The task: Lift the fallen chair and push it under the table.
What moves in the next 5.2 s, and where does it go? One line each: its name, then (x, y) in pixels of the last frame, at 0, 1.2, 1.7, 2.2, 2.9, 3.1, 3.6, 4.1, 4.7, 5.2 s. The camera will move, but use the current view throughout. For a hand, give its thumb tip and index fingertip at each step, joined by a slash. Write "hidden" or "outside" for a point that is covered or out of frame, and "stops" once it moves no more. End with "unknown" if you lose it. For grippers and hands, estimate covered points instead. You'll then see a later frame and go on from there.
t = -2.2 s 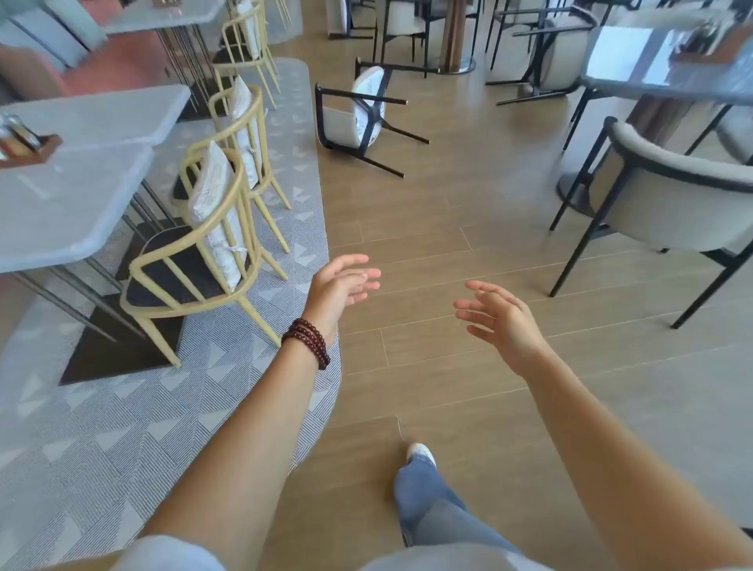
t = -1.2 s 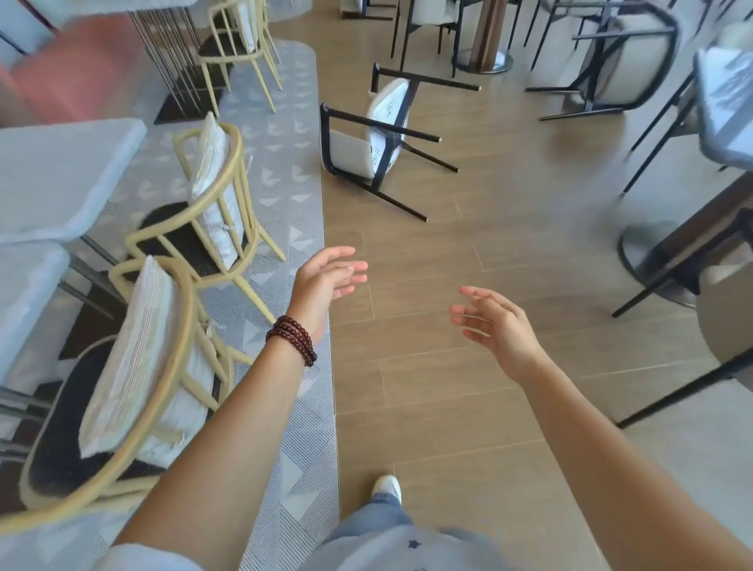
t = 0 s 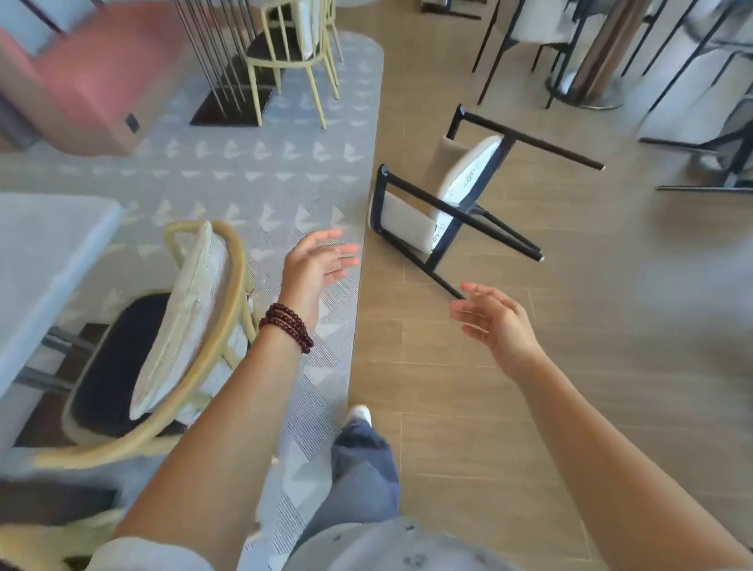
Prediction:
beige armchair with black frame: (453, 206) (453, 206) (453, 206) (453, 206) (453, 206) (453, 206) (453, 206) (453, 206) (441, 216) (444, 222)
left hand: (339, 250)/(344, 234) (324, 31)/(329, 23) (349, 6)/(357, 1) (366, 6)/(374, 5) (407, 13)/(416, 12) (411, 19)/(419, 18) (401, 63)/(405, 64) (406, 157)/(411, 159) (413, 187)/(417, 191) (413, 196)/(416, 203)
right hand: (473, 300)/(460, 288) (403, 74)/(398, 72) (399, 59)/(398, 56) (388, 55)/(392, 53) (409, 51)/(416, 51) (403, 50)/(410, 52) (382, 86)/(386, 89) (377, 189)/(373, 201) (383, 214)/(380, 223) (397, 216)/(393, 229)

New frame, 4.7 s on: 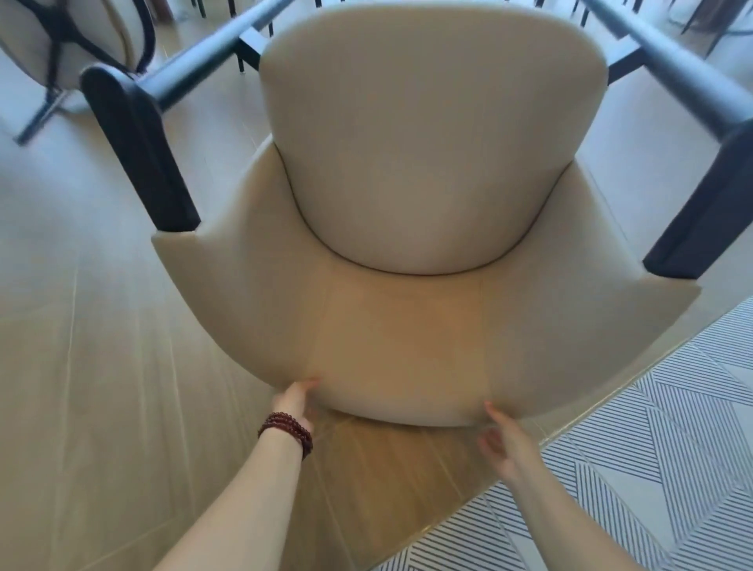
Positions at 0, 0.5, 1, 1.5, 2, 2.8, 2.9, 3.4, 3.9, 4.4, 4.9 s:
beige armchair with black frame: (424, 247) (424, 248) (421, 251) (425, 187) outside outside outside outside stops
left hand: (320, 382)/(311, 378) (347, 370)/(338, 377) (347, 372)/(338, 376) (335, 326)/(321, 354) (341, 35)/(310, 108) outside outside outside outside outside outside
right hand: (479, 403)/(490, 410) (434, 382)/(446, 396) (436, 386)/(448, 398) (464, 343)/(467, 371) (532, 23)/(560, 122) outside outside outside outside outside outside

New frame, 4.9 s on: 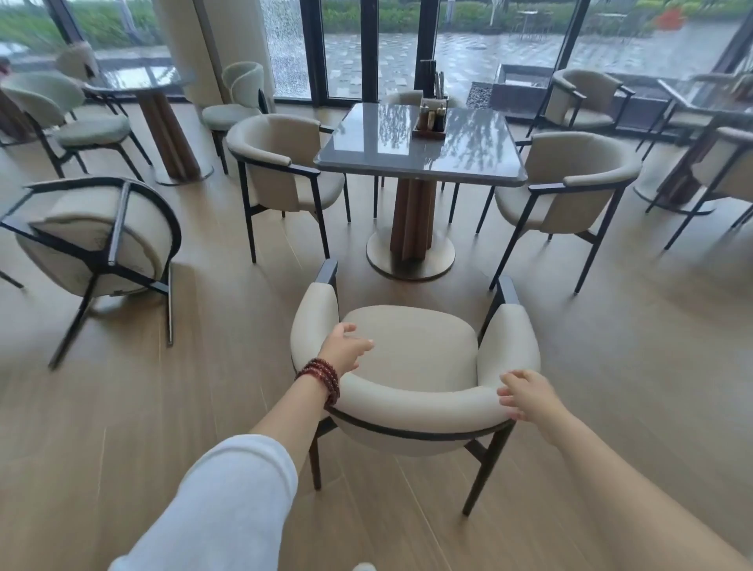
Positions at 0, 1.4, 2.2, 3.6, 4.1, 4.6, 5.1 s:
beige armchair with black frame: (412, 367) (410, 357) (413, 358) (422, 243) (419, 236) (418, 221) (416, 225)
left hand: (371, 345)/(357, 330) (358, 341)/(343, 323) (372, 372)/(341, 405) (380, 222)/(369, 244) (377, 217)/(366, 236) (384, 212)/(379, 220) (379, 219)/(375, 228)
right hand: (503, 376)/(503, 380) (488, 364)/(515, 349) (457, 379)/(482, 414) (469, 233)/(475, 256) (467, 226)/(473, 249) (465, 220)/(473, 238) (451, 233)/(456, 243)

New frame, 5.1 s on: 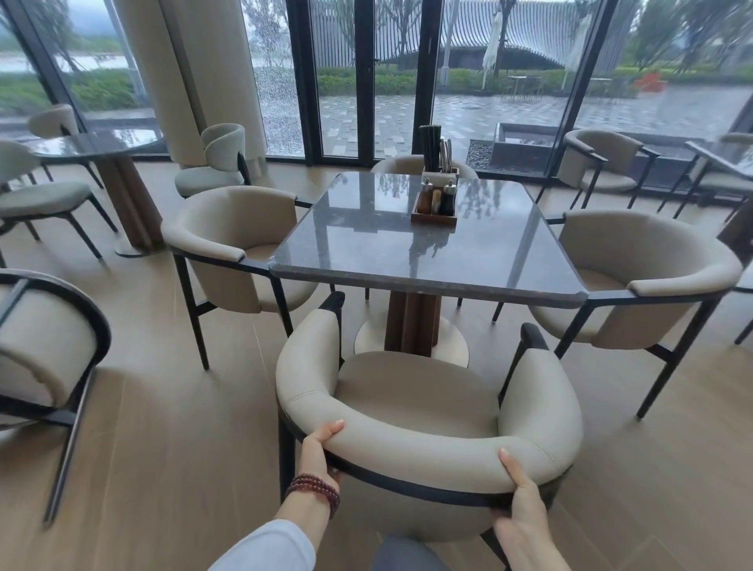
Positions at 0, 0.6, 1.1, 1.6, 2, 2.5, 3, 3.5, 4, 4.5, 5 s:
beige armchair with black frame: (421, 424) (403, 394) (403, 382) (406, 370) (407, 366) (406, 373) (404, 374) (403, 349) (406, 338) stops
left hand: (348, 425)/(343, 427) (343, 402)/(339, 409) (337, 384)/(318, 406) (347, 398)/(328, 400) (361, 414)/(359, 363) (373, 434)/(392, 394) (361, 423)/(392, 393) (357, 386)/(386, 355) (371, 360)/(396, 333) (394, 347)/(360, 360) (420, 345)/(382, 365)
right hand: (492, 451)/(498, 456) (468, 417)/(474, 429) (464, 399)/(470, 430) (468, 411)/(497, 406) (435, 429)/(443, 378) (445, 493)/(417, 437) (451, 456)/(419, 420) (422, 394)/(396, 360) (434, 369)/(407, 338) (460, 353)/(502, 356) (468, 347)/(508, 346)

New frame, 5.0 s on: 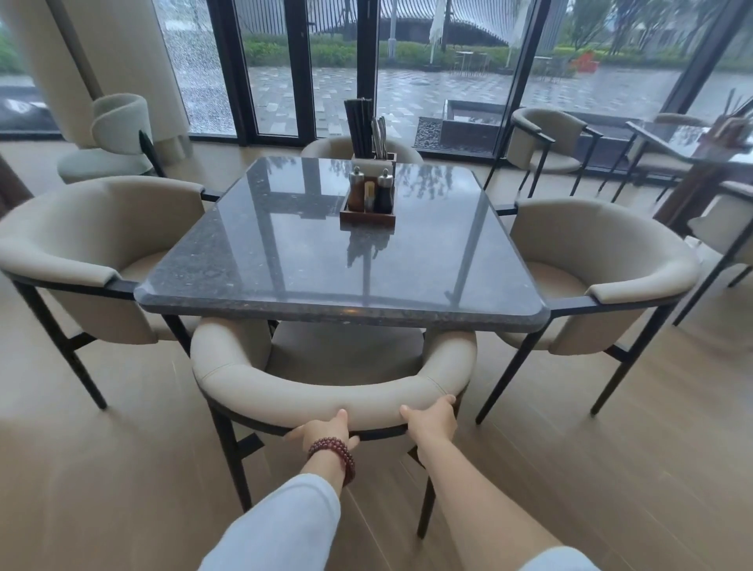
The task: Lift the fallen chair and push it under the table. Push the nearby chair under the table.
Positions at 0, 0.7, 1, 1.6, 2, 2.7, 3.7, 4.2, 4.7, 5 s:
beige armchair with black frame: (585, 280) (585, 280) (585, 280) (585, 280) (585, 280) (585, 280) (575, 271) (557, 274) (515, 268) (498, 266)
left hand: (340, 412)/(290, 442) (367, 436)/(351, 435) (480, 407)/(455, 385) (683, 318)/(660, 303) (705, 257)/(682, 247) (744, 239)/(727, 234) (707, 250)/(669, 240) (679, 260)/(667, 240) (634, 256)/(619, 237) (613, 251)/(598, 234)
right hand: (406, 407)/(457, 398) (457, 430)/(473, 412) (581, 406)/(574, 383) outside outside/(751, 258) outside (687, 245)/(663, 234) (665, 250)/(649, 238) (624, 245)/(607, 234) (607, 240)/(588, 229)

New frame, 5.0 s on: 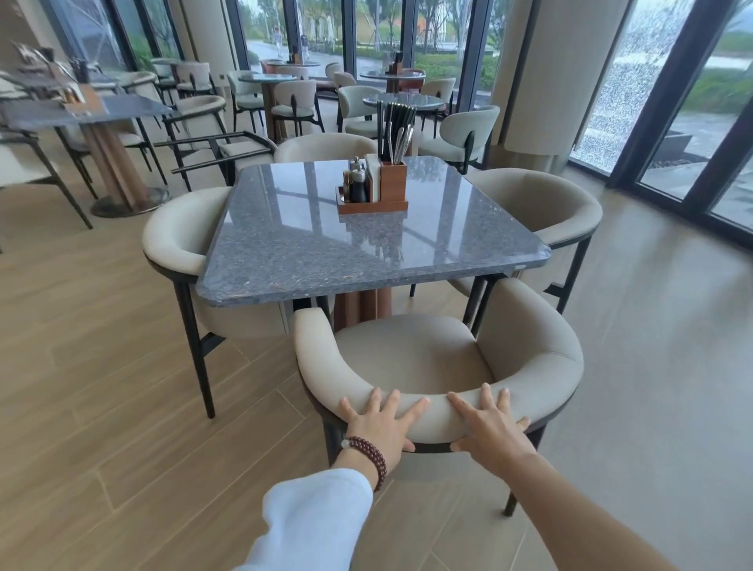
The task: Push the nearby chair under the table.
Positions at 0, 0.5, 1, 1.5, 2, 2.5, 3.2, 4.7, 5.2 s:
left hand: (407, 436)/(424, 395) (409, 431)/(425, 389) (333, 360)/(334, 332) (107, 262)/(121, 239) outside outside outside (175, 78)/(179, 75) (239, 75)/(245, 74)
right hand: (455, 441)/(448, 392) (454, 441)/(452, 389) (393, 367)/(401, 352) (183, 290)/(201, 263) (33, 205)/(67, 185) (36, 159)/(58, 148) (38, 129)/(55, 122) (188, 105)/(199, 109) (248, 104)/(255, 109)

